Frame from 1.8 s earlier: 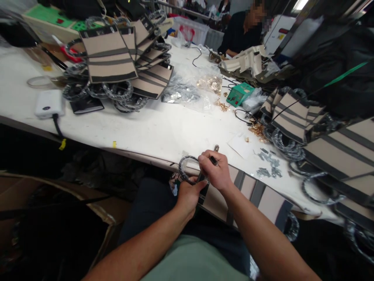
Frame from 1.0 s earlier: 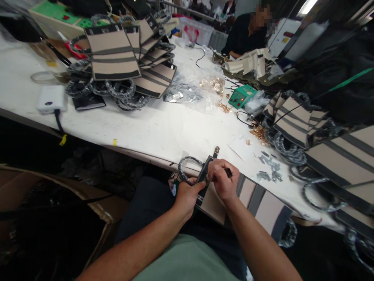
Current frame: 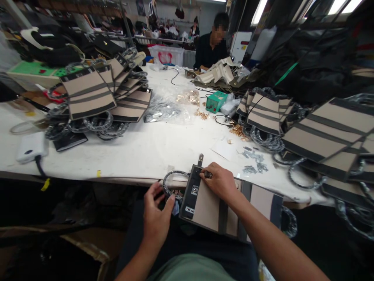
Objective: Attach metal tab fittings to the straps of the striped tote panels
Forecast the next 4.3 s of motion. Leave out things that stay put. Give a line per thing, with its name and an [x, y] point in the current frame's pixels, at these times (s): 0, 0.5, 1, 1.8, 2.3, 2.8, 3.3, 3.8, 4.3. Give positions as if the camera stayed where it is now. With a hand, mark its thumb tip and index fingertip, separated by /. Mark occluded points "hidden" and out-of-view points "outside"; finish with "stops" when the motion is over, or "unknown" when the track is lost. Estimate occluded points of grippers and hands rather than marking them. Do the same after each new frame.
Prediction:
black tote panel with striped beige lining and wrapped handles: [230, 206] [230, 206] [226, 202] [225, 200] [223, 204] stops
grey-handled hand tool: [208, 174] [209, 174] [212, 161] [202, 157] [189, 154] [178, 159] [179, 159] [192, 164] [191, 162]
left hand: [175, 193]/[165, 182] [196, 178]/[197, 170] [197, 174]/[198, 170] [197, 173]/[198, 169] [197, 175]/[195, 170] [195, 173]/[192, 164] [196, 174]/[193, 168] [198, 176]/[196, 169] [198, 176]/[197, 170]
right hand: [203, 174]/[202, 173] [203, 175]/[202, 172] [206, 162]/[208, 167] [218, 153]/[216, 165] [185, 147]/[192, 160] [175, 158]/[185, 166] [178, 157]/[187, 165] [198, 152]/[202, 165] [195, 153]/[200, 165]

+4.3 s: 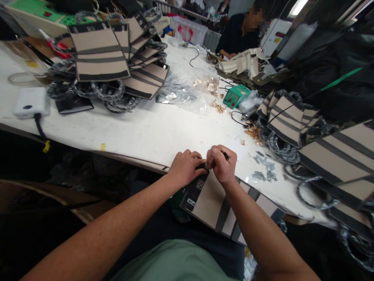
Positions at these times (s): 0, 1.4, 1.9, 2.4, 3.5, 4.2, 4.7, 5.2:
black tote panel with striped beige lining and wrapped handles: [229, 206] [223, 200] [224, 210] [153, 206] [194, 160] [185, 185] [189, 205] [189, 204]
grey-handled hand tool: [220, 158] [223, 153] [228, 157] stops
left hand: [207, 170]/[206, 163] [205, 177]/[207, 160] [202, 178]/[209, 161] [139, 200]/[137, 152] [151, 96]/[173, 101] [156, 159]/[177, 158] [161, 190]/[183, 189] [169, 175]/[193, 173]
right hand: [217, 147]/[218, 162] [219, 159]/[220, 149] [246, 203]/[235, 191] [126, 245]/[118, 224] [249, 114]/[229, 123] [214, 163]/[209, 160] [218, 167]/[218, 175] [217, 174]/[218, 180]

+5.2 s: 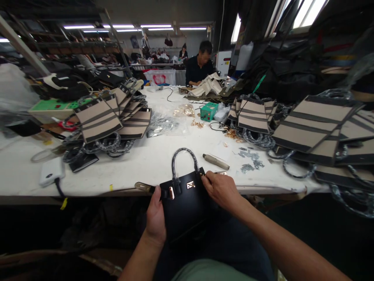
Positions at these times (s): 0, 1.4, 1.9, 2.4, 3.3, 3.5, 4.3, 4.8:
black tote panel with striped beige lining and wrapped handles: [186, 207] [189, 214] [189, 215] [188, 211] [186, 211] [189, 208] [179, 190] [183, 187]
grey-handled hand tool: [216, 162] [216, 162] [216, 162] [216, 162] [216, 162] [216, 162] [185, 183] [195, 176]
left hand: [163, 187]/[181, 180] [173, 203]/[179, 200] [173, 204]/[179, 200] [170, 199]/[176, 195] [171, 198]/[177, 199] [170, 197]/[174, 199] [166, 180]/[168, 171] [178, 185]/[180, 177]
right hand: [203, 177]/[208, 183] [196, 185]/[204, 192] [196, 185]/[203, 193] [202, 176]/[204, 189] [189, 196]/[190, 199] [201, 175]/[200, 175] [185, 180]/[184, 179] [194, 179]/[190, 170]

